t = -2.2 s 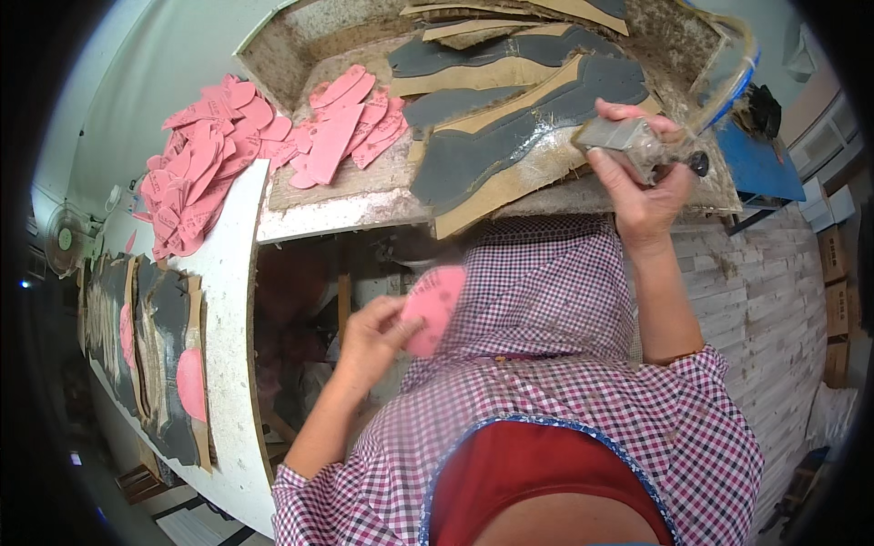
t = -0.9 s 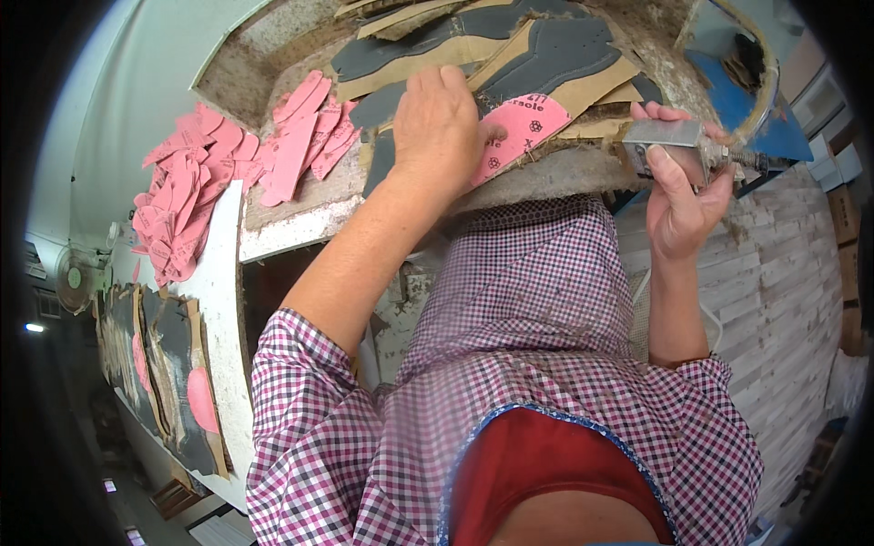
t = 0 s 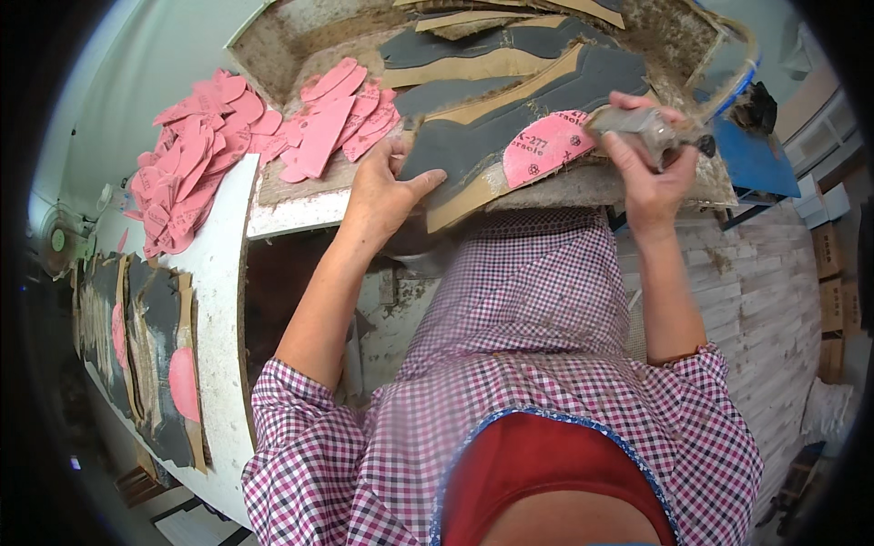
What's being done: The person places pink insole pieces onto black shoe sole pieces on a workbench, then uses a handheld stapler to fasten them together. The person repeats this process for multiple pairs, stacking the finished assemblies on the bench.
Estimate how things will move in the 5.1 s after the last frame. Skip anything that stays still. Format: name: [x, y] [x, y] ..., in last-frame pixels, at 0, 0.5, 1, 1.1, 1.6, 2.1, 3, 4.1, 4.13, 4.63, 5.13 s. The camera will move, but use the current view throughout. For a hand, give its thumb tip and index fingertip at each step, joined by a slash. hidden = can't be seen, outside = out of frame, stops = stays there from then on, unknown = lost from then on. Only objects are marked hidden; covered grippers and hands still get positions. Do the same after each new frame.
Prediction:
metal glue spray gun with hose: [639, 134] [653, 82] [575, 80] [541, 91] [644, 66] [626, 102] [661, 103] [649, 148] [658, 141] [687, 121] [695, 86]
black and tan shoe panel: [522, 136] [517, 128] [510, 137] [503, 140] [516, 126] [521, 128] [527, 127] [570, 122] [570, 122] [572, 117] [566, 113]
left hand: [441, 174]/[417, 151] [449, 177]/[437, 146] [455, 180]/[442, 146] [454, 180]/[442, 149] [454, 179]/[443, 149] [450, 177]/[439, 146] [449, 178]/[440, 145] [470, 167]/[493, 158] [471, 168]/[492, 158] [471, 177]/[488, 162] [469, 178]/[490, 165]
right hand: [606, 140]/[646, 110] [636, 79]/[674, 55] [545, 91]/[593, 54] [512, 105]/[565, 59] [617, 63]/[661, 47] [601, 106]/[646, 83] [643, 100]/[684, 84] [633, 162]/[670, 122] [643, 155]/[681, 121] [671, 122]/[709, 106] [672, 79]/[699, 69]

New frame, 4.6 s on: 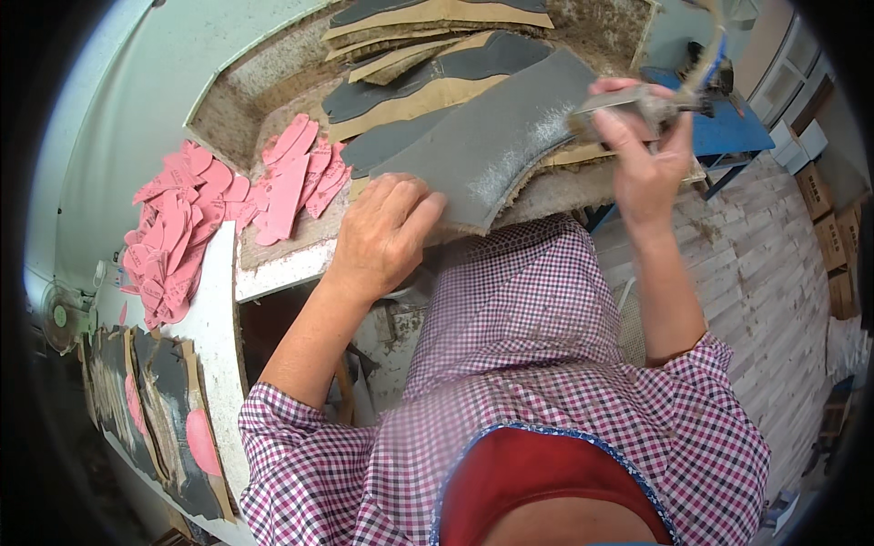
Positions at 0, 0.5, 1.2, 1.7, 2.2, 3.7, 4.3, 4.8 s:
metal glue spray gun with hose: [623, 112] [627, 71] [597, 124] [608, 131] [576, 105] [615, 144] [616, 147] [630, 123]
pink half-round piece with printed text: hidden hidden [319, 188] [206, 433] stops
black and tan shoe panel: [498, 141] [494, 138] [299, 173] [182, 419] stops
plain-faced pink half-round piece: hidden hidden hidden hidden [285, 184] [493, 140] [512, 137] [491, 141]
plain-faced pink half-round piece: hidden hidden hidden hidden [285, 184] [493, 138] [512, 135] [476, 88]
left hand: [420, 217]/[432, 200] [419, 218]/[435, 202] [239, 259]/[227, 234] [200, 470]/[180, 472] [305, 203]/[273, 213] [471, 136]/[466, 132] [491, 157]/[495, 133] [458, 99]/[456, 89]
right hand: [606, 117]/[644, 89] [602, 70]/[629, 51] [614, 119]/[598, 100] [616, 121]/[603, 106] [572, 110]/[599, 73] [623, 138]/[618, 123] [623, 141]/[620, 125] [641, 119]/[630, 97]

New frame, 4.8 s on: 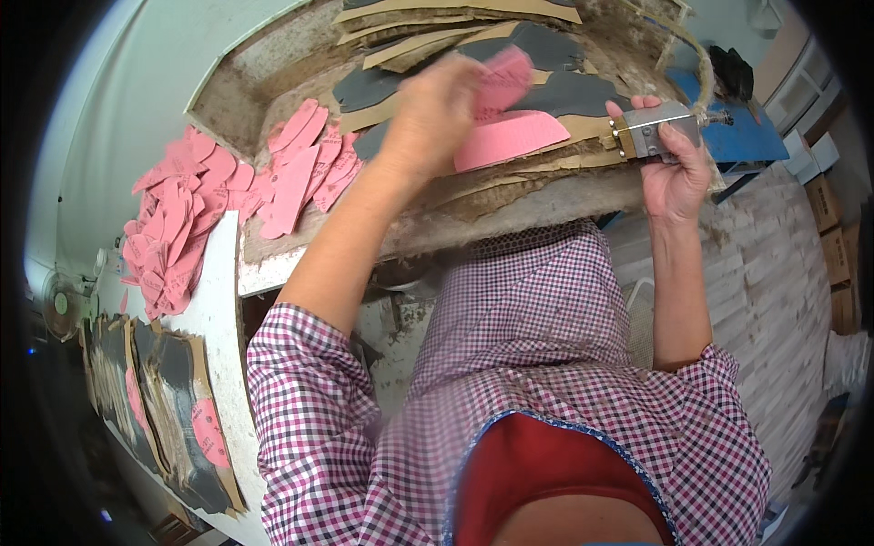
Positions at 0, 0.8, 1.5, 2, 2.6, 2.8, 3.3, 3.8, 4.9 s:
metal glue spray gun with hose: [657, 131] [572, 125] [587, 125] [639, 109] [576, 116] [635, 110] [610, 44] [498, 60] [652, 108]
black and tan shoe panel: [519, 116] [519, 116] [519, 116] [493, 128] [493, 128] [494, 127] [501, 123] [483, 132] [490, 125]
plain-faced pink half-round piece: [498, 82] [457, 213] [476, 217] [380, 181] [361, 181] [356, 188] [403, 216] [403, 222] [387, 227]
left hand: [479, 93]/[477, 82] [466, 167]/[482, 144] [459, 172]/[480, 140] [392, 142]/[379, 135] [394, 143]/[383, 146] [401, 148]/[395, 151] [411, 163]/[404, 136] [412, 167]/[407, 139] [405, 159]/[400, 132]
right hand: [669, 128]/[659, 104] [578, 110]/[568, 97] [598, 110]/[592, 95] [612, 112]/[646, 89] [551, 124]/[588, 87] [611, 112]/[644, 88] [581, 47]/[605, 26] [477, 69]/[522, 30] [644, 103]/[680, 84]

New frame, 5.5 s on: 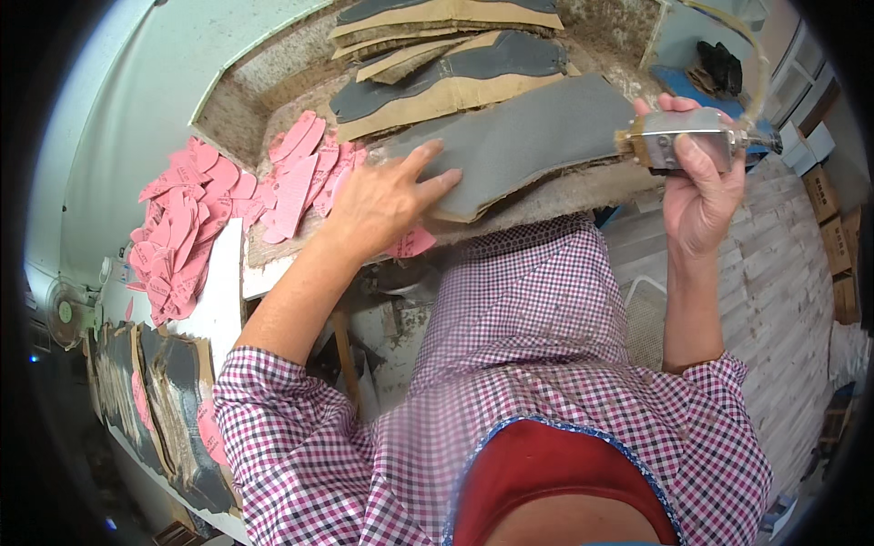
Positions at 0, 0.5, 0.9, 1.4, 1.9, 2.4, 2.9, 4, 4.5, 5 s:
metal glue spray gun with hose: [680, 142] [570, 148] [678, 130] [534, 154] [651, 87] [531, 108] [674, 110] [603, 137] [622, 149] [602, 103]
plain-faced pink half-round piece: hidden hidden hidden hidden hidden hidden hidden [127, 305] [149, 405] [149, 405]
black and tan shoe panel: [508, 143] [505, 147] [512, 145] [488, 150] [508, 147] [498, 160] [509, 150] [110, 316] [135, 395] [135, 395]
plain-faced pink half-round piece: [411, 242] [425, 244] [426, 246] [419, 250] [419, 252] [424, 252] [418, 246] [164, 434] [162, 384] [470, 341]
left hand: [413, 185]/[452, 163] [420, 197]/[432, 186] [420, 201]/[431, 190] [413, 207]/[422, 196] [413, 211]/[420, 202] [412, 214]/[423, 205] [401, 201]/[426, 172] [134, 407]/[144, 415] [135, 366]/[146, 360] [468, 322]/[481, 315]
right hand: [684, 140]/[710, 107] [554, 155]/[588, 115] [661, 122]/[688, 106] [514, 169]/[555, 111] [630, 77]/[652, 63] [520, 112]/[554, 69] [668, 102]/[690, 86] [613, 125]/[597, 110] [630, 136]/[612, 119] [587, 110]/[619, 75]

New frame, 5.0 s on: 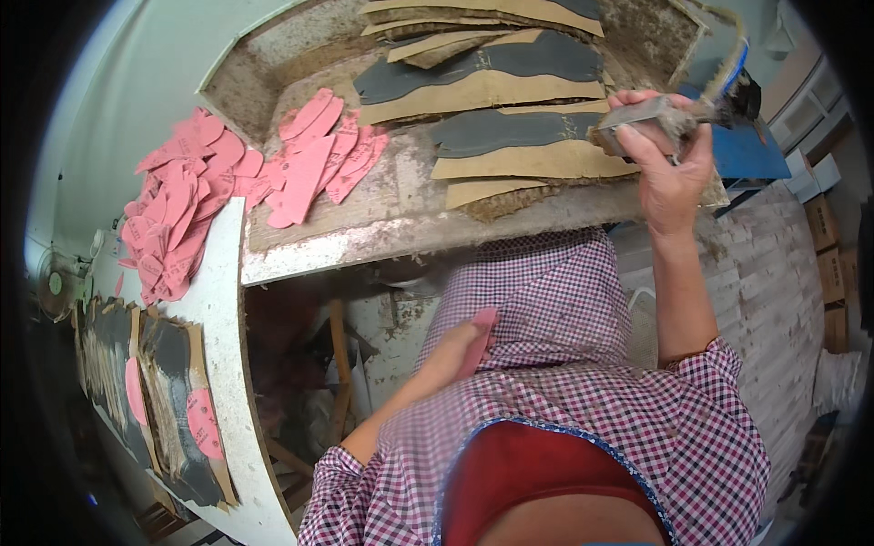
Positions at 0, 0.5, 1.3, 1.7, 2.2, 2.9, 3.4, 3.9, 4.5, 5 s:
metal glue spray gun with hose: [643, 127] [623, 143] [677, 162] [669, 174] [668, 170] [695, 161] [594, 144] [686, 142] [637, 97] [649, 100]
plain-faced pink half-round piece: [477, 343] [460, 340] [573, 143] [578, 162] [579, 170] [573, 159] [547, 173] [585, 162] stops
black and tan shoe panel: [533, 143] [533, 143] [533, 143] [533, 143] [533, 143] [533, 143] [526, 149] [553, 144] stops
left hand: [476, 323]/[487, 316] [453, 343]/[455, 331] [559, 137]/[545, 126] [571, 150]/[563, 139] [564, 158]/[554, 148] [530, 132]/[502, 93] [467, 147]/[442, 123] [483, 144]/[467, 124] [489, 149]/[481, 135] [495, 159]/[486, 129]
right hand: [628, 131]/[663, 102] [605, 151]/[638, 118] [682, 154]/[684, 141] [676, 166]/[674, 153] [674, 162]/[673, 150] [685, 155]/[709, 145] [580, 146]/[613, 114] [678, 135]/[701, 121] [614, 92]/[643, 78] [628, 94]/[657, 77]

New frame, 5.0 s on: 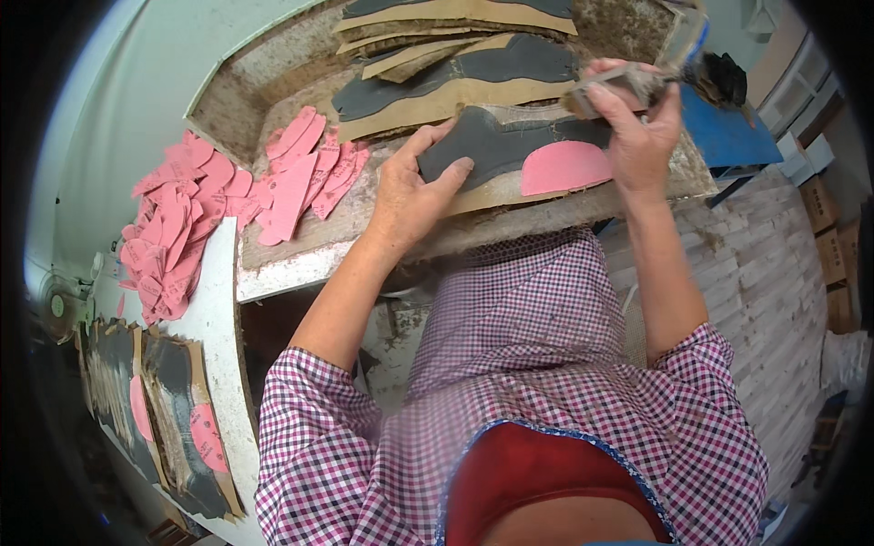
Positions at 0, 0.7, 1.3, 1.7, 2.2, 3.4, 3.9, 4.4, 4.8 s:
metal glue spray gun with hose: [620, 93] [623, 124] [716, 171] [628, 155] [643, 126] [633, 150] [633, 141] [641, 149] [625, 135]
plain-faced pink half-round piece: [565, 168] [562, 169] hidden hidden hidden [478, 116] [136, 408] [143, 413] [143, 413]
black and tan shoe panel: [533, 152] [538, 152] [550, 148] [543, 155] [534, 156] [439, 104] [123, 407] stops
plain-faced pink half-round piece: [288, 198] [288, 198] [288, 198] [288, 198] [288, 198] [288, 198] [288, 198] [288, 198] [296, 174]
left hand: [468, 167]/[458, 138] [462, 163]/[459, 142] [489, 206]/[516, 191] [470, 221]/[489, 207] [478, 228]/[488, 214] [365, 147]/[357, 120] [142, 475]/[138, 476] [284, 205]/[262, 199] [300, 202]/[270, 177]
right hand: [598, 88]/[627, 68] [602, 125]/[634, 101] [723, 169]/[745, 143] [616, 156]/[645, 127] [631, 122]/[651, 104] [645, 136]/[629, 123] [648, 126]/[626, 115] [655, 137]/[638, 123] [621, 135]/[644, 105]

